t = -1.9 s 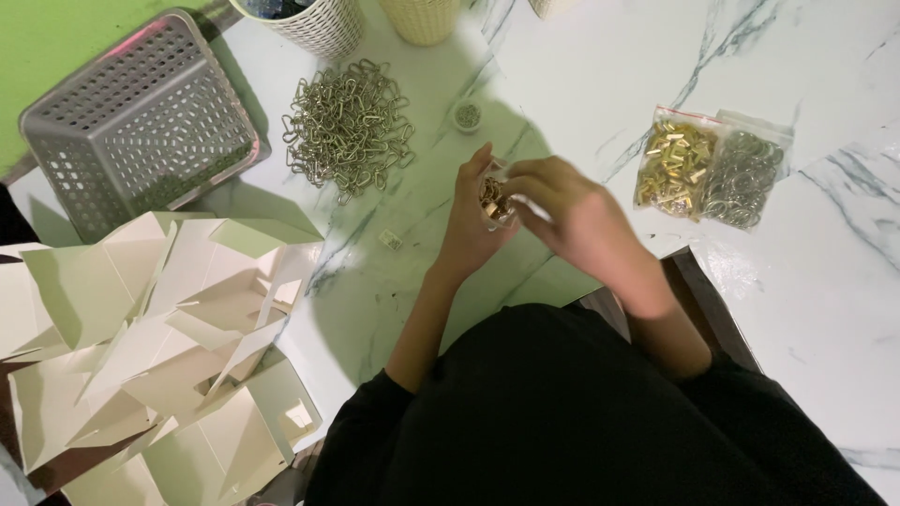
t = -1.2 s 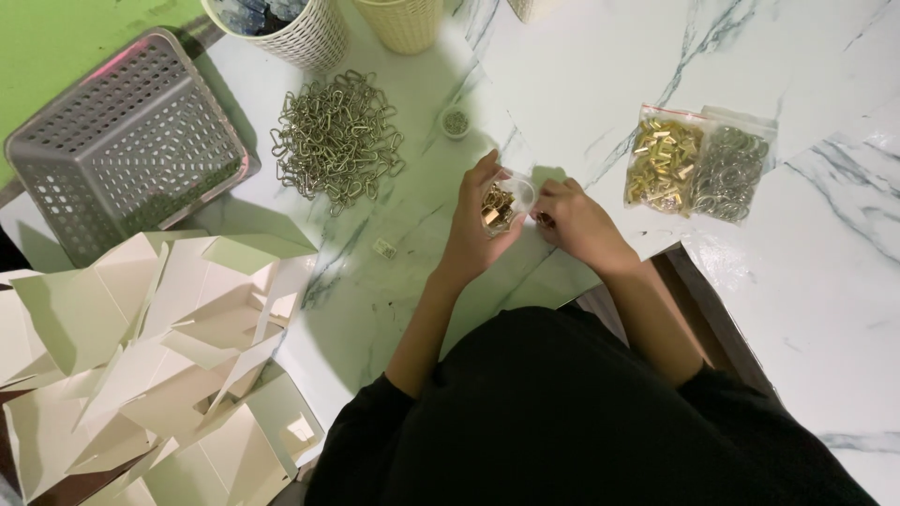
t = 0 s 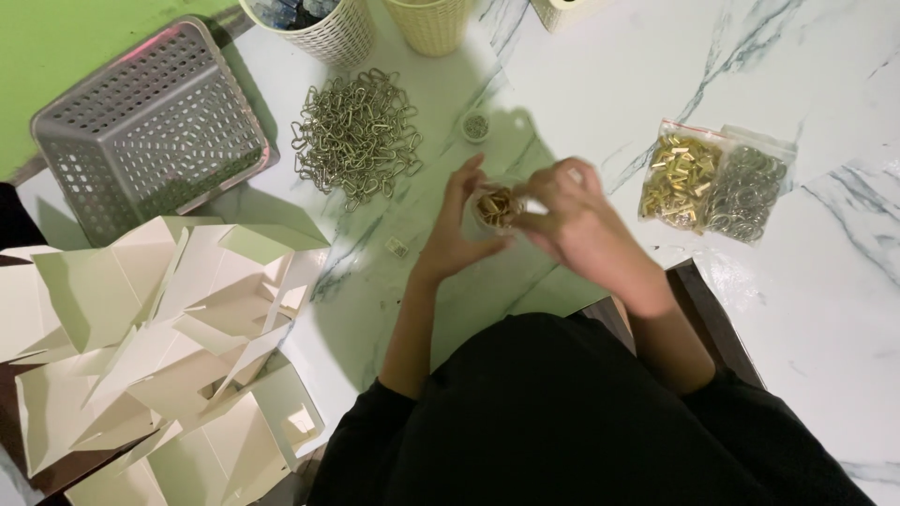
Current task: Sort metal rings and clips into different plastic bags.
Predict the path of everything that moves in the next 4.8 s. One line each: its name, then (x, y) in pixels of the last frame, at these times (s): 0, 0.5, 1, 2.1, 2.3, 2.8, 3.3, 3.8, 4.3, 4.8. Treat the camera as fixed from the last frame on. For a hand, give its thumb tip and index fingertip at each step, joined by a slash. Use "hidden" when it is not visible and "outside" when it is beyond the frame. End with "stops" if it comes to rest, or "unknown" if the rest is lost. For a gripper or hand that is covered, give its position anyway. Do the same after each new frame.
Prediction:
zip bag of rose-gold clips: (496, 208) (509, 217) (510, 198) (515, 206) (512, 206) (514, 201) (512, 204) (510, 202) (502, 201) (492, 208)
left hand: (513, 243)/(479, 159) (483, 209)/(476, 202) (480, 203)/(468, 198) (523, 201)/(518, 194) (527, 202)/(521, 195) (524, 197)/(516, 188) (518, 197)/(511, 188) (500, 197)/(495, 177) (472, 200)/(460, 175) (478, 203)/(467, 186)
right hand: (513, 227)/(511, 215) (542, 220)/(548, 209) (545, 192)/(543, 174) (542, 199)/(552, 183) (540, 201)/(550, 177) (544, 193)/(551, 167) (535, 197)/(538, 176) (520, 200)/(522, 174) (520, 197)/(517, 169) (488, 208)/(484, 183)

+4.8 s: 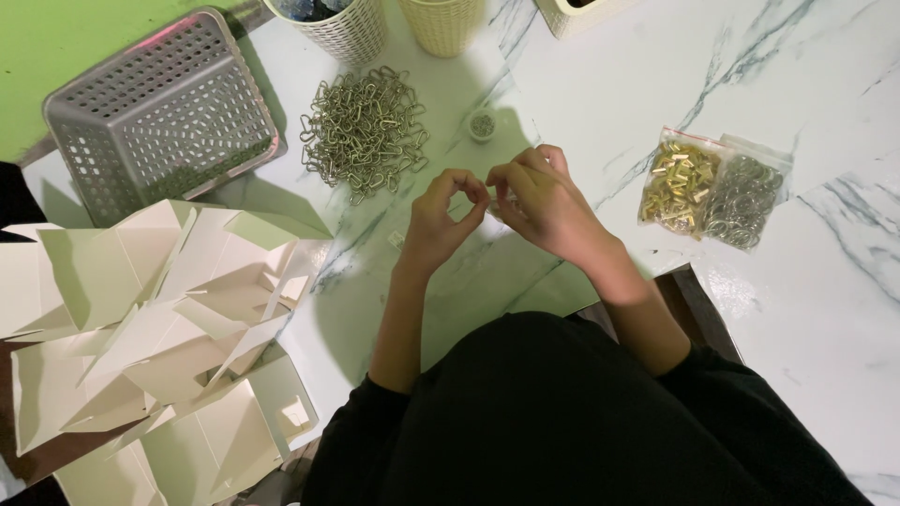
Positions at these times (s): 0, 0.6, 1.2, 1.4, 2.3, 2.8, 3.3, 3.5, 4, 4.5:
zip bag of rose-gold clips: (499, 208) (502, 209) (509, 209) (510, 209) (516, 208) (520, 207) (522, 203) stops
left hand: (485, 203)/(475, 185) (492, 201)/(480, 188) (501, 200)/(492, 184) (505, 201)/(494, 184) (518, 200)/(507, 184) (522, 199)/(509, 188) (524, 195)/(513, 181) (521, 197)/(509, 178) (520, 200)/(510, 184) (529, 203)/(521, 188)
right hand: (495, 208)/(493, 182) (499, 207)/(498, 184) (516, 203)/(515, 174) (520, 204)/(519, 178) (537, 202)/(542, 182) (545, 199)/(547, 182) (549, 193)/(559, 176) (551, 196)/(562, 177) stops

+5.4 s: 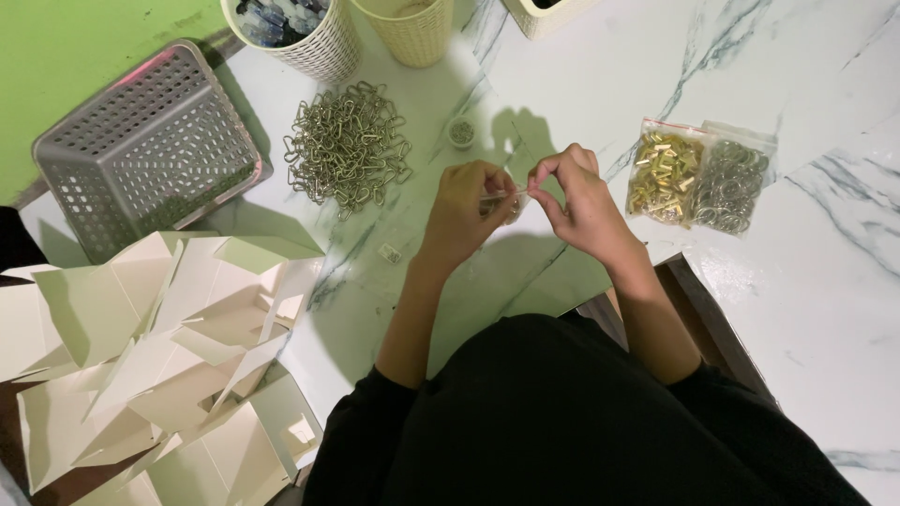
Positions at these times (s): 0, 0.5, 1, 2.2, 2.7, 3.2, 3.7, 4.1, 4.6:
zip bag of rose-gold clips: (503, 205) (499, 208) (504, 198) (514, 201) (524, 206) (621, 173) (629, 161) (624, 121) (624, 121)
left hand: (513, 201)/(501, 186) (497, 202)/(471, 178) (482, 194)/(456, 163) (513, 208)/(510, 188) (533, 208)/(526, 198) (628, 193)/(613, 138) (645, 199)/(648, 145) (594, 207)/(590, 154) (371, 236)/(354, 215)
right hand: (531, 194)/(540, 176) (517, 201)/(521, 186) (499, 231)/(507, 152) (537, 189)/(525, 179) (545, 198)/(540, 186) (640, 209)/(679, 176) (639, 212)/(675, 175) (608, 215)/(625, 184) (417, 238)/(404, 191)

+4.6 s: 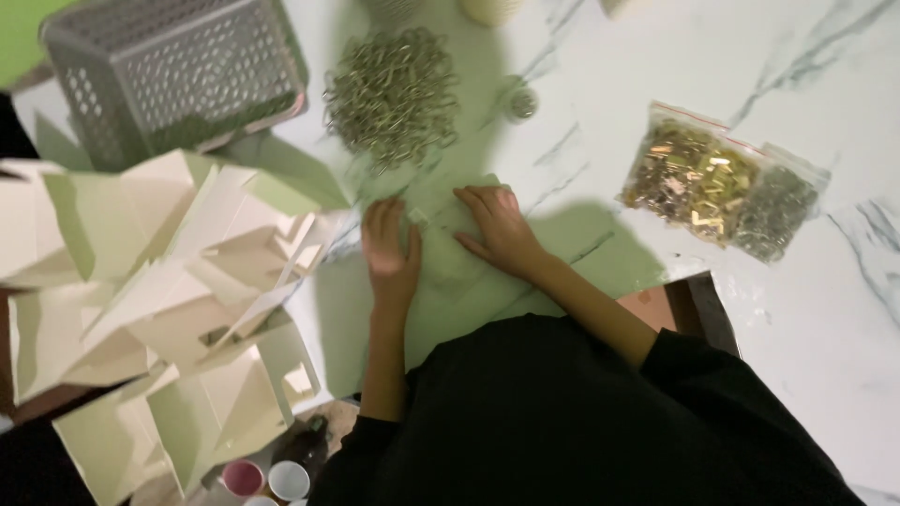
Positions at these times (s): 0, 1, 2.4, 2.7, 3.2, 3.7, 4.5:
clear zip bag for silver rings: (444, 250) (439, 248) (423, 202) (424, 204) (404, 180) (420, 185) (429, 140)
pile of silver oblong metal rings: (391, 98) (391, 98) (391, 98) (398, 105) (415, 120) (420, 116) (443, 148)
left hand: (414, 227)/(403, 203) (392, 226)/(387, 215) (438, 197)/(378, 164) (433, 199)/(378, 170) (413, 170)/(347, 150) (430, 185)/(368, 155) (430, 145)/(379, 108)
right hand: (459, 237)/(459, 189) (421, 216)/(422, 214) (400, 147)/(375, 132) (415, 161)/(399, 146) (365, 115)/(350, 88) (403, 155)/(380, 131) (412, 117)/(395, 92)

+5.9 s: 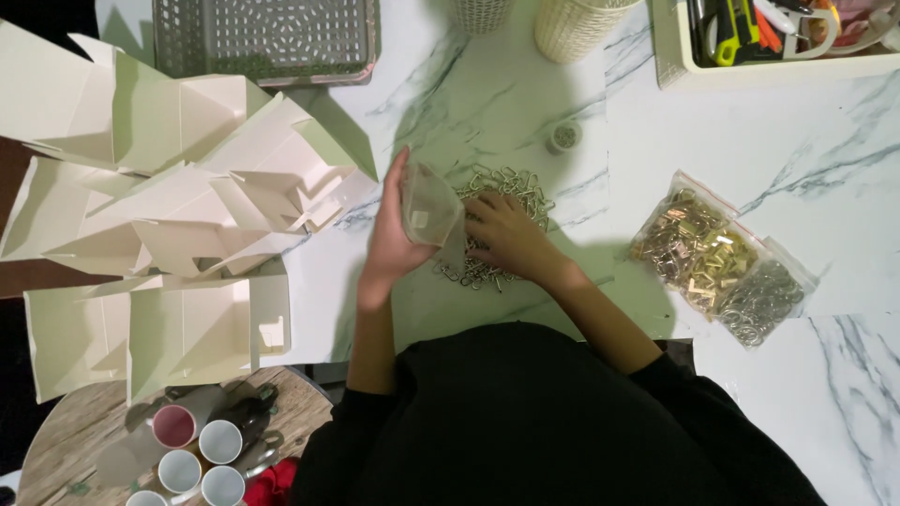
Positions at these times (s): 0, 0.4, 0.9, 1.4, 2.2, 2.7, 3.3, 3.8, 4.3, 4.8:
clear zip bag for silver rings: (432, 212) (434, 220) (478, 224) (483, 219) (486, 219) (477, 220) (474, 217) (467, 217) (480, 220) (478, 224)
left hand: (452, 233)/(403, 153) (440, 251)/(432, 186) (471, 247)/(477, 191) (479, 247)/(481, 184) (483, 249)/(482, 188) (482, 249)/(478, 179) (472, 244)/(474, 187) (471, 253)/(456, 226) (481, 254)/(464, 232) (481, 255)/(467, 231)
right hand: (471, 255)/(460, 225) (485, 234)/(481, 220) (514, 200)/(519, 192) (499, 217)/(499, 203) (524, 228)/(520, 218) (495, 231)/(488, 215) (498, 237)/(489, 194) (511, 208)/(522, 201) (512, 211)/(512, 190) (505, 235)/(501, 223)

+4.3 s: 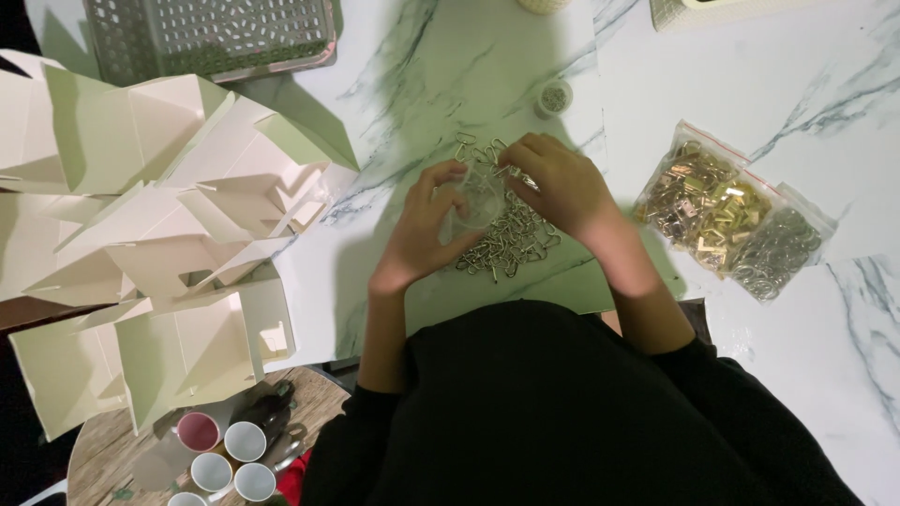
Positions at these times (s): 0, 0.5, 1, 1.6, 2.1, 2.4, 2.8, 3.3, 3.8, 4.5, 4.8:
clear zip bag for silver rings: (475, 198) (474, 203) (465, 208) (455, 206) (459, 204) (447, 210) (435, 226) (412, 198) (420, 202) (428, 208) (417, 222)
left hand: (481, 234)/(460, 213) (481, 235)/(463, 212) (479, 234)/(460, 212) (455, 244)/(433, 227) (461, 244)/(436, 229) (463, 242)/(441, 228) (446, 234)/(425, 228) (419, 238)/(395, 231) (431, 239)/(406, 236) (439, 249)/(428, 235) (432, 250)/(423, 237)
right hand: (509, 185)/(506, 162) (505, 209)/(499, 197) (490, 212)/(483, 203) (478, 209)/(458, 185) (498, 187)/(497, 179) (460, 206)/(460, 190) (473, 213)/(467, 213) (453, 256)/(429, 213) (471, 233)/(457, 219) (459, 201)/(454, 192) (419, 214)/(412, 200)

